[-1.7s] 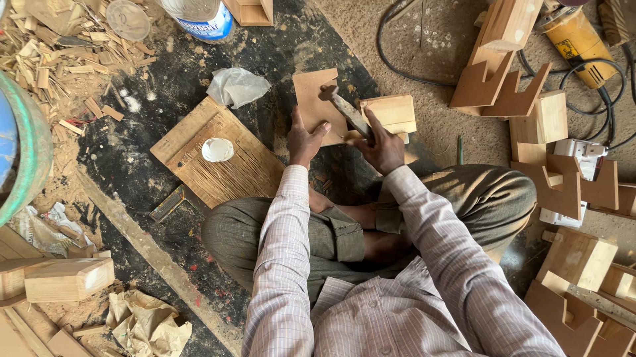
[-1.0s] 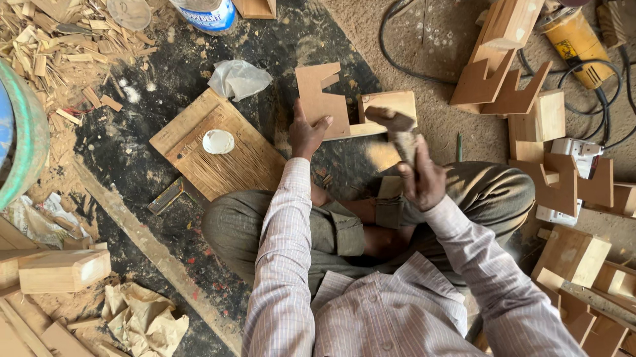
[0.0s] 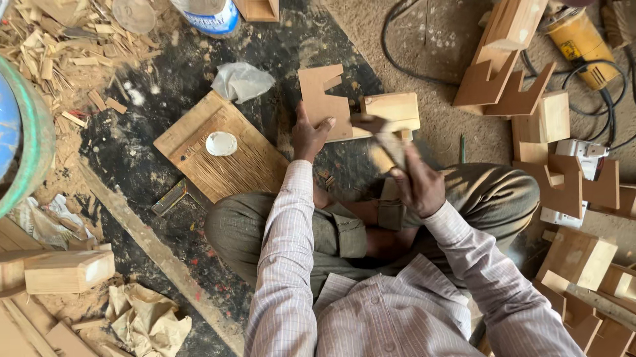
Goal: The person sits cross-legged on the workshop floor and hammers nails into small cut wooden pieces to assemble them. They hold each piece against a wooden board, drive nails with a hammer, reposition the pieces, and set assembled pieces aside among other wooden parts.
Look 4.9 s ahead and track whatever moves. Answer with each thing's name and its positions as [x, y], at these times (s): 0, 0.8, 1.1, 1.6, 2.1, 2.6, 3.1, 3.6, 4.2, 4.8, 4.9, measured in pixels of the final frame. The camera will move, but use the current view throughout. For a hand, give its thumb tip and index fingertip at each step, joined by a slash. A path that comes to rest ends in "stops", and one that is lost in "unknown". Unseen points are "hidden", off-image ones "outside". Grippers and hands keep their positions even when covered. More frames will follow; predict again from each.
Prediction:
hammer with wooden handle: [390, 146] [376, 142] [408, 145] [407, 145] stops
left hand: [334, 119]/[299, 98] [335, 117]/[298, 94] [342, 120]/[307, 98] [256, 94]/[251, 70] [256, 101]/[256, 97] [256, 92]/[246, 72] [257, 85]/[258, 68] [274, 88]/[270, 88] [281, 86]/[282, 77] [330, 133]/[328, 118] [331, 135]/[329, 118]
right hand: [393, 169]/[403, 141] [390, 168]/[394, 139] [412, 174]/[436, 146] [412, 174]/[435, 148] [411, 174]/[433, 148] stops

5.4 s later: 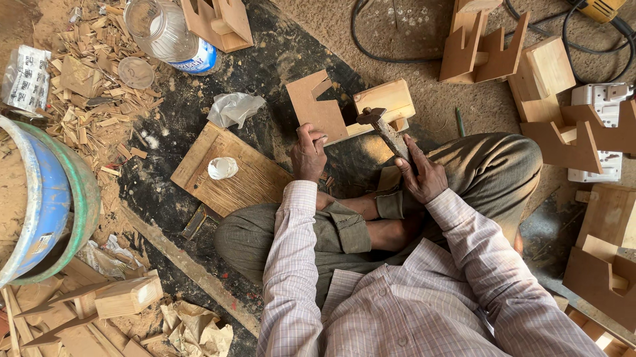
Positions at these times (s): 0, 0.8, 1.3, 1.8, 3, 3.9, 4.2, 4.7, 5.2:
hammer with wooden handle: [389, 135] [357, 147] [360, 142] [364, 141] [360, 136] [363, 141] [372, 137] [434, 135] [461, 128]
wooden assembly with notched brown panels: [343, 112] [344, 109] [344, 109] [346, 108] [347, 108] [346, 106] [346, 107] [335, 120] [398, 145]
left hand: [322, 139]/[314, 127] [329, 140]/[317, 132] [329, 137]/[317, 131] [324, 138]/[317, 125] [322, 133]/[306, 120] [320, 128]/[309, 120] [315, 122]/[311, 120] [346, 138]/[339, 145] [405, 192]/[409, 173]
right hand: [399, 162]/[409, 135] [373, 167]/[374, 138] [373, 165]/[376, 137] [377, 167]/[381, 141] [379, 159]/[379, 133] [376, 165]/[375, 139] [386, 163]/[389, 135] [437, 167]/[452, 142] [422, 173]/[454, 134]

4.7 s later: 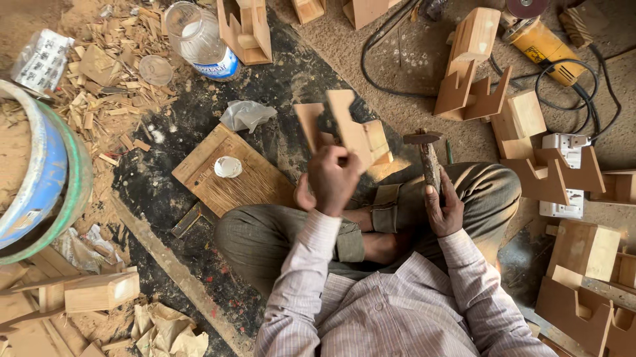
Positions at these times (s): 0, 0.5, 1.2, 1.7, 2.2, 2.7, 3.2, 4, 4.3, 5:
hammer with wooden handle: [428, 161] [455, 153] [448, 150] [454, 139] [460, 146] [454, 140] [447, 138] stops
wooden assembly with notched brown panels: [346, 134] [400, 162] [400, 171] [397, 166] [342, 131] [332, 133] stops
left hand: [354, 151]/[347, 156] [404, 204]/[409, 185] [403, 214]/[378, 161] [388, 208]/[375, 147] [315, 150]/[337, 132] [295, 138]/[304, 117] [283, 110]/[284, 109] [290, 140]/[285, 137] [302, 145]/[302, 137] [304, 142]/[303, 135]
right hand: [430, 190]/[443, 169] [420, 189]/[448, 159] [435, 175]/[443, 160] [444, 174]/[451, 157] [452, 171]/[452, 156] [447, 166]/[444, 154] [442, 163]/[438, 153] stops

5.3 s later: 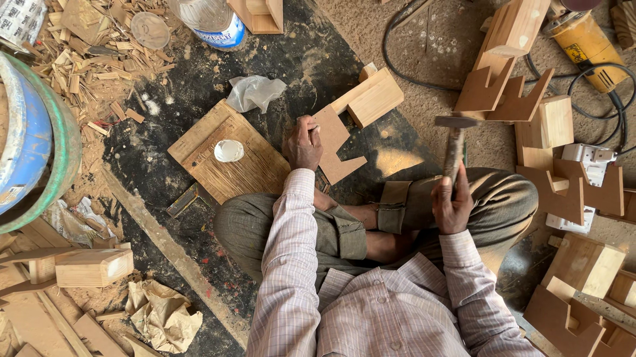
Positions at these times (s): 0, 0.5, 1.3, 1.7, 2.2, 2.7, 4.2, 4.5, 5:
hammer with wooden handle: [454, 149] [356, 137] [347, 131] [353, 132] [348, 133] [361, 136] [357, 134] [419, 143] [439, 138]
wooden assembly with notched brown panels: [343, 122] [346, 121] [346, 118] [347, 119] [348, 120] [349, 120] [350, 119] [351, 117] [350, 109]
left hand: [316, 130]/[313, 122] [321, 130]/[312, 121] [321, 131]/[313, 123] [337, 139]/[303, 113] [339, 145]/[308, 117] [336, 144]/[308, 117] [336, 139]/[308, 113] [353, 150]/[321, 110] [327, 126]/[323, 116]
right hand: [446, 179]/[458, 158] [367, 164]/[373, 136] [359, 159]/[364, 131] [365, 159]/[371, 131] [361, 159]/[365, 130] [364, 161]/[369, 134] [371, 161]/[376, 134] [421, 174]/[433, 152] [434, 170]/[447, 150]

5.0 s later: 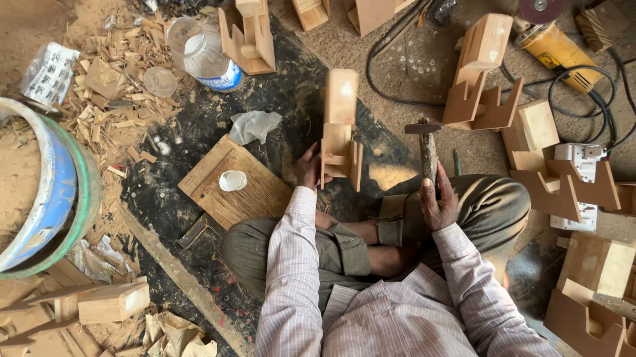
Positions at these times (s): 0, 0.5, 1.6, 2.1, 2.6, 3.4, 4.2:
hammer with wooden handle: [427, 151] [423, 153] [416, 153] [420, 151] [418, 152] [415, 153] [411, 154]
wooden assembly with notched brown panels: [340, 132] [323, 129] [339, 141] stops
left hand: [322, 150]/[318, 141] [339, 145]/[340, 144] [345, 181]/[328, 180] [355, 190]/[339, 185] [301, 151]/[305, 121] [268, 124]/[268, 121] [277, 122]/[277, 109]
right hand: [427, 181]/[436, 161] [423, 182]/[431, 161] [418, 182]/[429, 162] [421, 181]/[430, 161] [419, 180]/[430, 161] [416, 181]/[428, 162] [413, 181]/[425, 162]

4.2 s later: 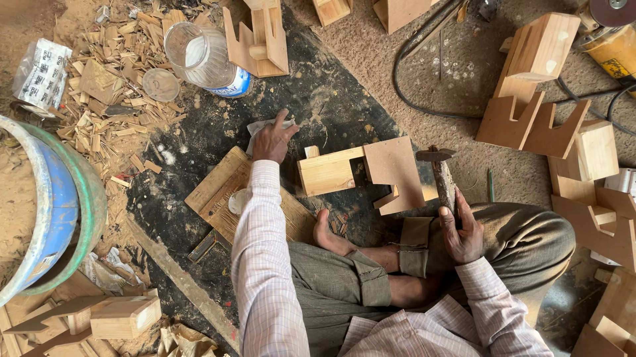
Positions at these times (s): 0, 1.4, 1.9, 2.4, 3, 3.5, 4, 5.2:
hammer with wooden handle: [442, 178] [440, 182] [445, 182] [443, 184] [440, 184] [427, 178] [411, 177] [416, 177]
wooden assembly with notched brown panels: [364, 172] [364, 172] [364, 172] [382, 179] [381, 179] [375, 179] [371, 178] [366, 179]
left hand: [290, 130]/[290, 115] [302, 115]/[297, 113] [376, 150]/[380, 145] [377, 155]/[378, 146] [381, 156]/[379, 147] [385, 158]/[379, 151] [383, 159]/[381, 148] [387, 171]/[377, 142]
right hand: [443, 210]/[457, 187] [441, 214]/[455, 192] [444, 214]/[458, 191] [443, 216]/[458, 192] [441, 216]/[457, 192] [431, 210]/[448, 186] [424, 209]/[437, 181] [432, 207]/[439, 180]

